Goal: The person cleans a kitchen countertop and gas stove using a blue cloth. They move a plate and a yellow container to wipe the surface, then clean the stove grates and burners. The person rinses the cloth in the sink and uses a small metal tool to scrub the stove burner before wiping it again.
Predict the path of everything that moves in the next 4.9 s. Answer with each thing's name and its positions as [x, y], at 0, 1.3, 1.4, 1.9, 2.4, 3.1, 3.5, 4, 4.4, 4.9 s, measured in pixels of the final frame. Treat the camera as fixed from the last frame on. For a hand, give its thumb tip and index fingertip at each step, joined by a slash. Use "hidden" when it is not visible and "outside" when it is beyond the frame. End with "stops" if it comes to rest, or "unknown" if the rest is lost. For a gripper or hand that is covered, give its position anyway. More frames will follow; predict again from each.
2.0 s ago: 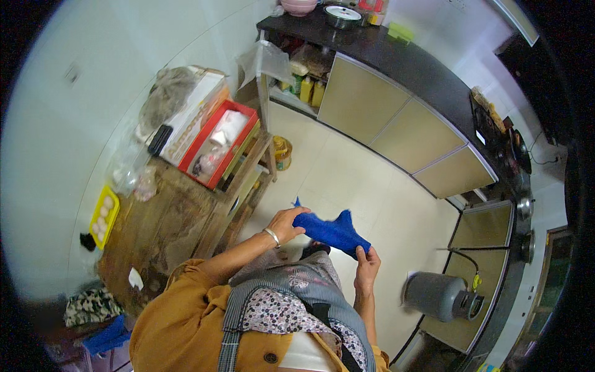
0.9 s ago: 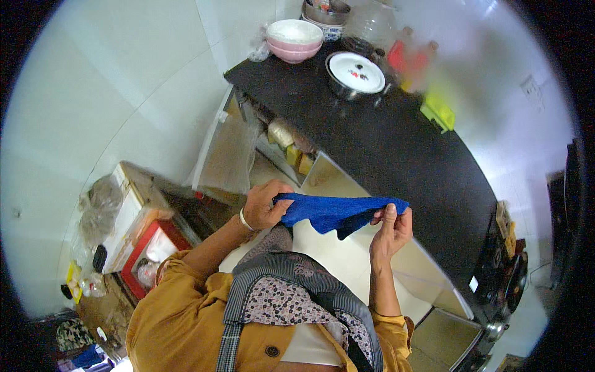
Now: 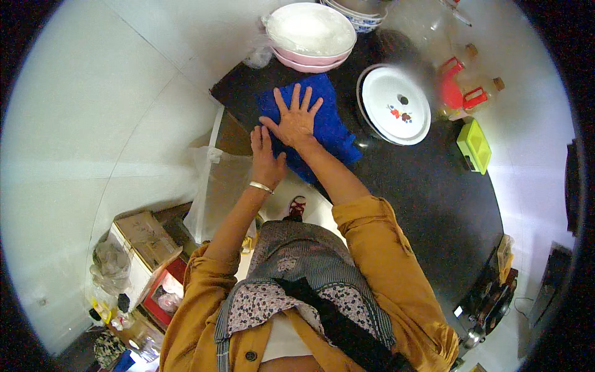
blue cloth: [311, 126] [389, 198] [385, 195] [396, 201] [396, 201] [361, 151] [346, 84] [353, 103] [380, 144] [403, 122]
pot with white floral lid: [394, 105] [329, 74] [332, 77] [340, 84] [307, 106] [264, 146] [275, 164] [275, 137] [312, 88] [342, 49]
left hand: [281, 154]/[263, 128] [313, 97]/[300, 97] [315, 100]/[301, 99] [317, 103]/[309, 107] [265, 126]/[263, 130] [219, 173]/[223, 175] [230, 197]/[233, 193] [222, 174]/[226, 171] [246, 123]/[247, 123] [278, 62]/[278, 65]
right hand: [266, 115]/[280, 88] [361, 181]/[366, 167] [351, 178]/[359, 164] [365, 104]/[369, 106] [325, 140]/[331, 136] [310, 145]/[308, 128] [317, 63]/[319, 50] [317, 107]/[321, 92] [364, 136]/[372, 125] [389, 105]/[400, 98]

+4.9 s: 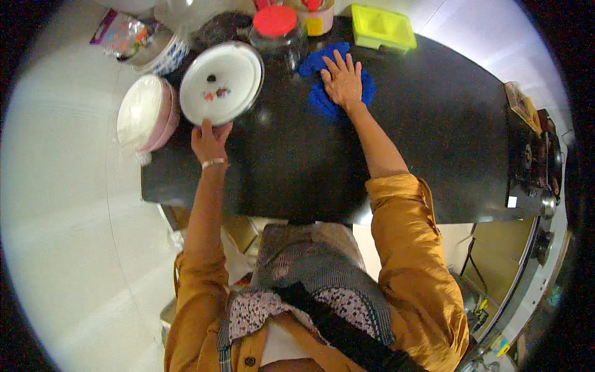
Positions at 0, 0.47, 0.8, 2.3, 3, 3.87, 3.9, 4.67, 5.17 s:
blue cloth: [338, 82] [286, 170] [400, 134] [311, 160] [367, 127] [315, 124] [312, 129] [300, 116] [342, 67]
pot with white floral lid: [221, 84] [162, 83] stops
yellow-green plastic container: [383, 28] [383, 28] [383, 28] [383, 28] [383, 28] [313, 39] [315, 38] [332, 28] outside
left hand: [207, 120]/[210, 120] [204, 136]/[201, 132] [224, 143]/[218, 136] [221, 172]/[214, 165] [242, 151]/[239, 143] [283, 53]/[279, 59] [285, 51]/[281, 57] [291, 42]/[290, 46] [232, 71]/[240, 68]
right hand: [324, 71]/[327, 56] [266, 181]/[259, 163] [398, 119]/[401, 107] [269, 174]/[262, 163] [350, 127]/[343, 127] [283, 159]/[279, 144] [269, 167]/[264, 150] [264, 149]/[249, 135] [296, 75]/[295, 56]

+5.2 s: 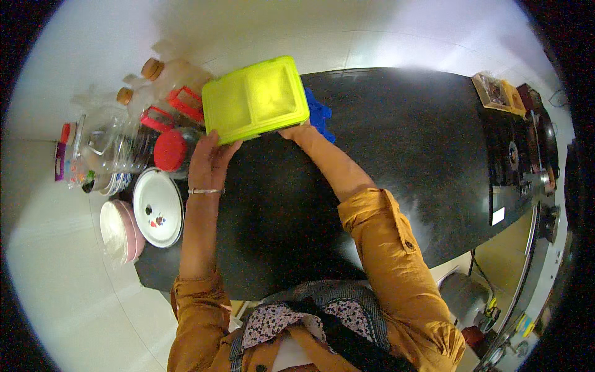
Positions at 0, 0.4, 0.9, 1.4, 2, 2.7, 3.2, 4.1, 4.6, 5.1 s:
blue cloth: [316, 115] [393, 103] [341, 109] [393, 92] [396, 127] [398, 127] [385, 92] [366, 84] [372, 202] [390, 215]
yellow-green plastic container: [255, 99] [271, 107] [264, 101] [179, 218] stops
left hand: [210, 134]/[217, 127] [230, 139]/[236, 139] [214, 136]/[221, 134] [211, 170]/[206, 163] [231, 195]/[225, 185] [218, 219]/[194, 200] unknown
right hand: [273, 114]/[268, 95] [370, 90]/[371, 76] [319, 111]/[314, 96] [380, 83]/[383, 74] [396, 129]/[400, 119] [398, 107]/[404, 98] [376, 69]/[382, 58] [348, 79]/[342, 68] [368, 197]/[364, 192] [389, 214]/[386, 208]

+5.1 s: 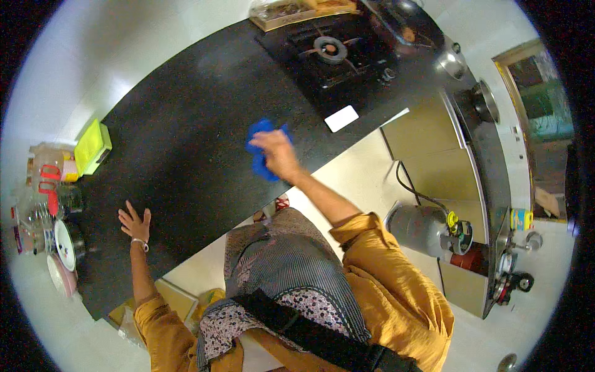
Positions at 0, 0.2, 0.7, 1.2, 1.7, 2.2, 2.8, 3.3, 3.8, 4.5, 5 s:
blue cloth: [266, 149] [264, 152] [353, 119] [351, 120] [348, 84] [344, 95] [345, 114] [322, 136] [350, 126] [329, 110] [345, 90]
black square stove grate: [327, 54] [327, 54] [327, 54] [319, 60] [281, 37] [179, 86] [173, 80] [171, 86] [187, 53] stops
right hand: [268, 150]/[255, 142] [272, 139]/[270, 125] [350, 116]/[361, 102] [355, 118]/[354, 103] [354, 76]/[354, 65] [349, 88]/[347, 77] [354, 106]/[353, 94] [330, 134]/[328, 121] [341, 140]/[355, 119] [316, 119]/[325, 99] [336, 86]/[355, 82]

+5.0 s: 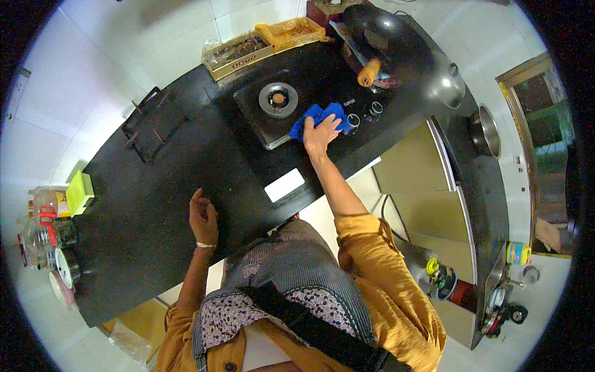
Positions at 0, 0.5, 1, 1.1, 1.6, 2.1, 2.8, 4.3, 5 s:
blue cloth: [319, 121] [319, 79] [310, 62] [306, 61] [292, 68] [302, 94] [252, 76] [223, 114] [222, 105]
left hand: [210, 205]/[201, 190] [217, 223]/[208, 210] [219, 222]/[209, 208] [218, 220]/[209, 205] [232, 209]/[224, 195] [221, 224]/[211, 210] [217, 221]/[207, 206] [217, 224]/[209, 210] [220, 230]/[210, 217]
right hand: [309, 118]/[331, 112] [314, 70]/[338, 61] [307, 57]/[309, 42] [304, 58]/[302, 43] [297, 69]/[283, 61] [306, 104]/[292, 83] [258, 86]/[237, 80] [221, 113]/[205, 108] [213, 105]/[206, 95]

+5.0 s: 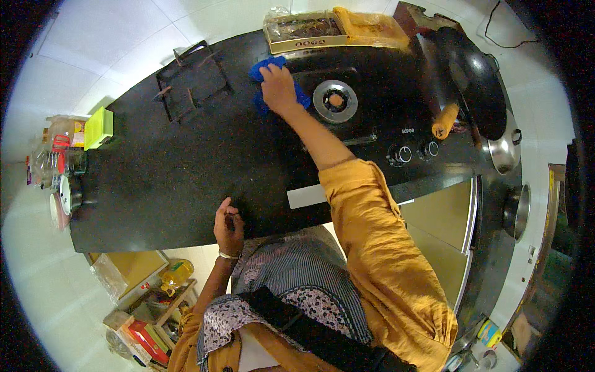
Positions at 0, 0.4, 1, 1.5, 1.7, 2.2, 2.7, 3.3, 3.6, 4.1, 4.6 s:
blue cloth: [276, 86] [270, 166] [319, 154] [277, 152] [266, 111] [277, 85] [317, 162] [262, 170] [265, 169] [266, 165] [261, 167]
left hand: [235, 214]/[230, 199] [235, 206]/[232, 192] [250, 213]/[248, 198] [239, 213]/[237, 199] [235, 219]/[232, 205] [227, 230]/[220, 218] [232, 219]/[229, 209] [230, 212]/[225, 197] [228, 220]/[222, 205] [243, 190]/[239, 172] [314, 131]/[299, 91]
right hand: [266, 82]/[262, 69] [273, 166]/[267, 155] [314, 163]/[313, 154] [278, 151]/[275, 141] [267, 98]/[263, 91] [270, 90]/[266, 80] [326, 159]/[323, 149] [264, 173]/[265, 154] [267, 171]/[261, 157] [265, 168]/[264, 151] [329, 144]/[332, 132]

